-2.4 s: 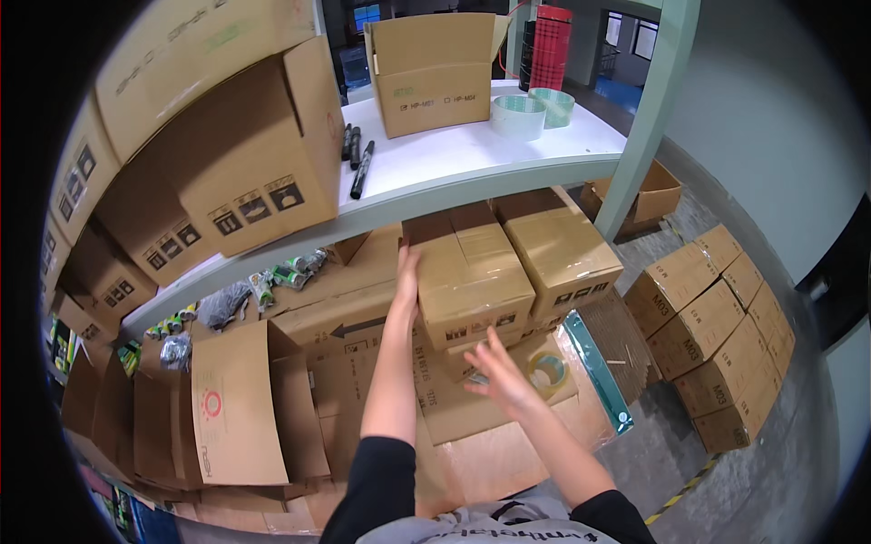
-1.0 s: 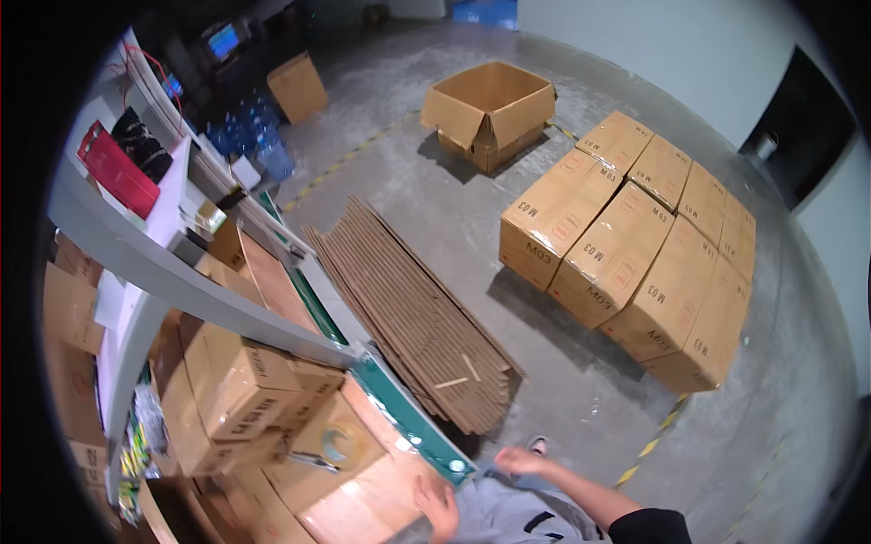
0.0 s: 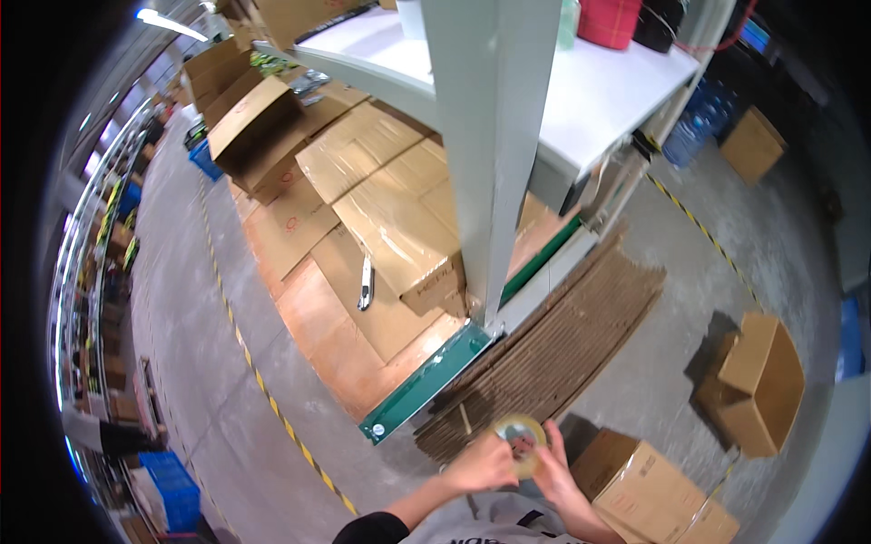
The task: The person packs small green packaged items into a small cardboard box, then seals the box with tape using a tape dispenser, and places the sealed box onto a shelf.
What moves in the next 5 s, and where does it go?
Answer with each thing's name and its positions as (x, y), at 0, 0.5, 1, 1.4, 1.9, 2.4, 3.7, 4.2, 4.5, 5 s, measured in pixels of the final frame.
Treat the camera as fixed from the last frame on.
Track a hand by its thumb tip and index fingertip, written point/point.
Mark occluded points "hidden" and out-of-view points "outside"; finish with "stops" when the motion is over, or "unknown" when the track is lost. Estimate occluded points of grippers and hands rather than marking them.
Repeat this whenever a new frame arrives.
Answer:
roll of clear yellowish packing tape: (519, 445) (663, 423) (681, 403) (710, 293) (737, 227) (635, 117) (538, 95) stops
silver and black utility knife: (365, 283) (492, 268) (618, 257) (690, 252) (716, 143) (643, 98) (550, 117) stops
small cardboard box of green packets: hidden hidden (620, 117) (620, 117) (620, 117) (620, 117) (620, 117) (597, 94) (596, 83) (590, 110)
left hand: (512, 476)/(506, 461) (385, 303)/(382, 305) (580, 405)/(582, 404) (707, 270)/(704, 262) (733, 151)/(726, 145) (673, 83)/(664, 85) (642, 112)/(645, 119) (601, 77)/(605, 81) (596, 73)/(595, 76) (584, 97)/(584, 100)
right hand: (543, 449)/(547, 424) (663, 427)/(677, 417) (679, 403)/(688, 399) (712, 293)/(714, 291) (735, 226)/(737, 221) (645, 121)/(636, 114) (601, 98)/(584, 104) (577, 81)/(565, 83) (583, 81)/(575, 78) (593, 117)/(585, 126)

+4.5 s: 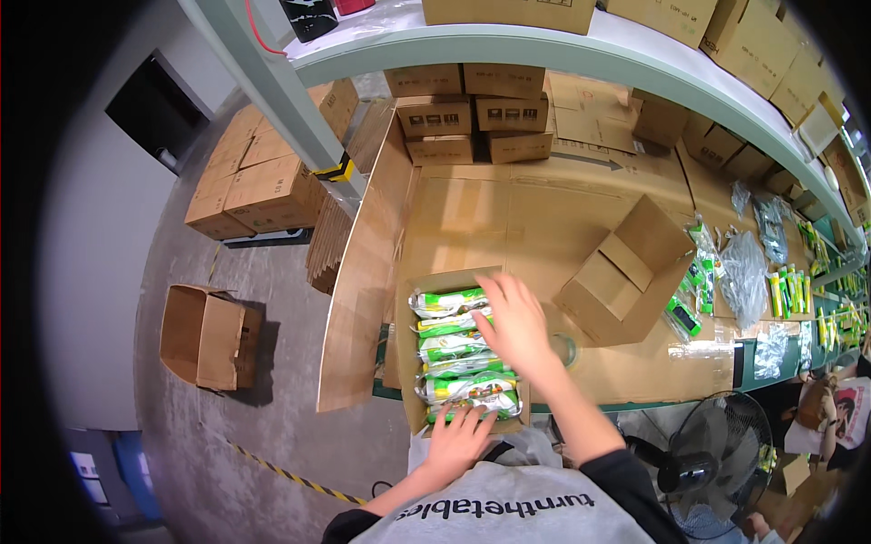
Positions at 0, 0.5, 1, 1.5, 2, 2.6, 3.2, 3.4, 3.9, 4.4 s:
left hand: (500, 438)/(494, 418) (496, 394)/(487, 371) (510, 386)/(497, 360) (507, 375)/(495, 352) (505, 376)/(491, 352) (501, 365)/(486, 334) (474, 420)/(482, 392) (374, 362)/(381, 343) (456, 351)/(442, 319) (458, 343)/(445, 312)
right hand: (481, 315)/(487, 280) (455, 342)/(454, 307) (446, 301)/(455, 295) (446, 292)/(455, 291) (437, 296)/(444, 291) (542, 331)/(534, 312) (495, 341)/(500, 313) (497, 339)/(499, 312) (491, 346)/(487, 320) (487, 342)/(485, 315)

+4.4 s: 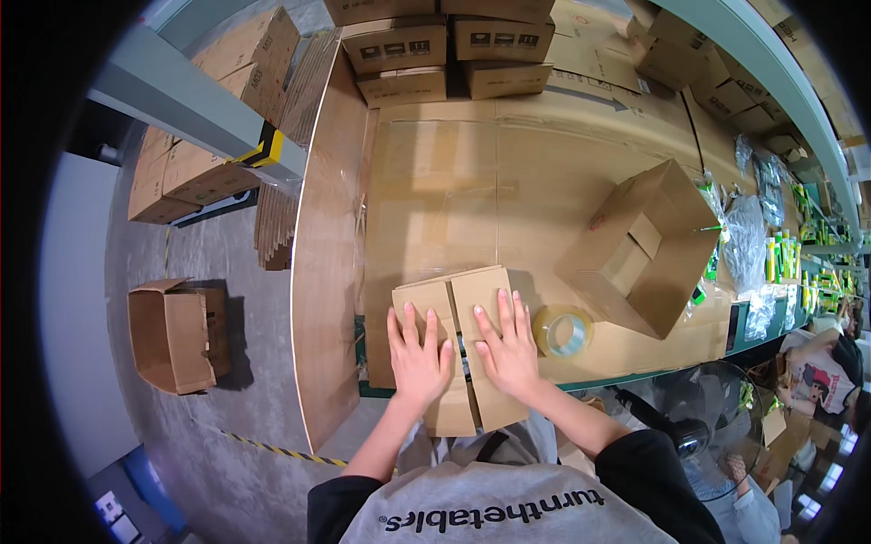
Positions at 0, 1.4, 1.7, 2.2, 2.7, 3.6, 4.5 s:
roll of clear yellowish packing tape: (562, 332) (562, 332) (562, 332) (560, 330) (571, 342) (546, 484) (542, 541)
small cardboard box of green packets: (461, 352) (449, 355) (464, 356) (458, 354) (458, 344) (469, 407) (469, 407)
left hand: (450, 345)/(428, 309) (452, 338)/(454, 304) (455, 333)/(462, 301) (453, 337)/(456, 302) (464, 333)/(473, 302) (501, 525)/(513, 487) outside/(504, 534)
right hand: (484, 341)/(480, 310) (463, 406)/(477, 370) (451, 405)/(466, 369) (552, 363)/(568, 345) (571, 373)/(584, 357) (623, 449)/(592, 465) outside/(584, 522)

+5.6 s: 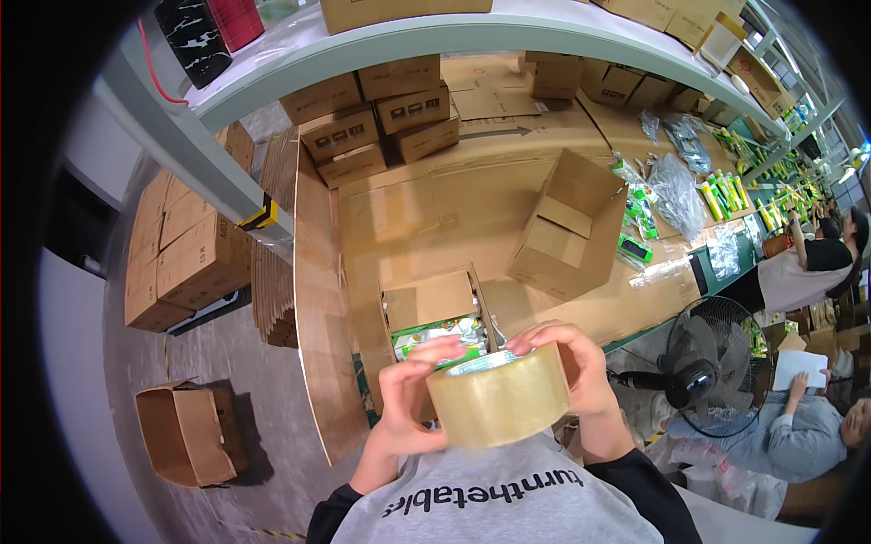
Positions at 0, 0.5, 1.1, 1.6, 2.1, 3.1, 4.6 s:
roll of clear yellowish packing tape: (498, 394) (497, 375) (513, 387) (483, 395) (499, 396) (502, 393) (513, 367)
left hand: (479, 437)/(432, 370) (478, 435)/(422, 363) (491, 461)/(468, 344) (474, 401)/(414, 325) (495, 400)/(412, 365) (481, 428)/(392, 352) (503, 429)/(479, 385)
right hand: (531, 418)/(529, 345) (518, 392)/(535, 347) (528, 355)/(481, 350) (527, 350)/(459, 349) (530, 398)/(497, 340) (542, 426)/(546, 351) (519, 413)/(547, 421)

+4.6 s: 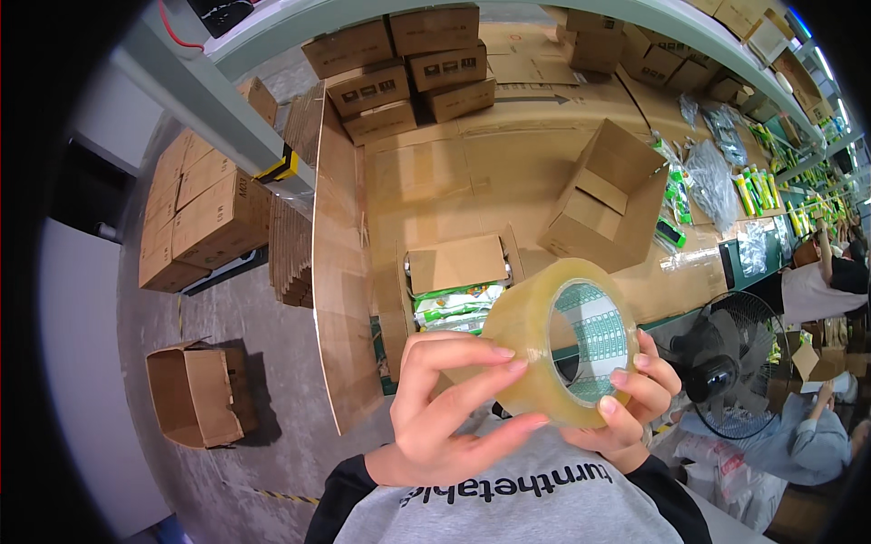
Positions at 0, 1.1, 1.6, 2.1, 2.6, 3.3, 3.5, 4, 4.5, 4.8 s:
roll of clear yellowish packing tape: (561, 343) (578, 327) (565, 332) (550, 346) (548, 351) (555, 358) (557, 359) (569, 357) (629, 406) (615, 433)
left hand: (541, 413)/(526, 362) (535, 382)/(517, 328) (503, 357)/(510, 311) (480, 348)/(489, 319) (482, 360)/(498, 331) (496, 367)/(510, 345) (493, 364)/(507, 340) (517, 372)/(536, 327) (603, 461)/(643, 427) (597, 497)/(637, 453)
right hand: (554, 394)/(589, 407) (584, 385)/(589, 399) (582, 384)/(595, 363) (568, 397)/(583, 370) (573, 400)/(578, 371) (577, 402)/(581, 367) (581, 402)/(586, 367) (588, 397)/(602, 355) (622, 437)/(676, 382) (615, 459)/(666, 393)

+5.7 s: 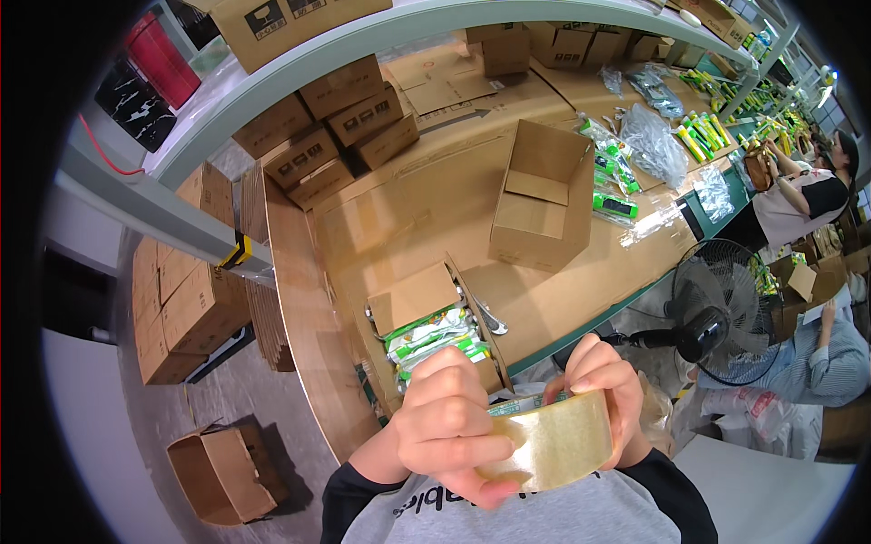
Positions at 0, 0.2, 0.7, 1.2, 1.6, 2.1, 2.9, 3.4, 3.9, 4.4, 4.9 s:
roll of clear yellowish packing tape: (544, 439) (543, 439) (542, 441) (543, 437) (544, 433) (549, 428) (554, 390) (546, 392) (573, 379) (543, 367) (537, 360)
left hand: (528, 484)/(513, 443) (526, 468)/(511, 451) (517, 467)/(513, 461) (522, 483)/(504, 461) (524, 473)/(511, 450) (525, 502)/(528, 458) (496, 399)/(512, 397) (486, 394)/(498, 392) (494, 382)/(523, 388) (504, 384)/(491, 344) (490, 360)/(481, 355)
right hand: (562, 460)/(573, 388) (563, 460)/(579, 389) (562, 462)/(570, 391) (563, 461)/(570, 390) (562, 462)/(561, 387) (570, 459)/(572, 382) (563, 412)/(564, 354) (557, 413)/(557, 354) (578, 422)/(609, 364) (551, 405)/(562, 372) (545, 397)/(545, 367)

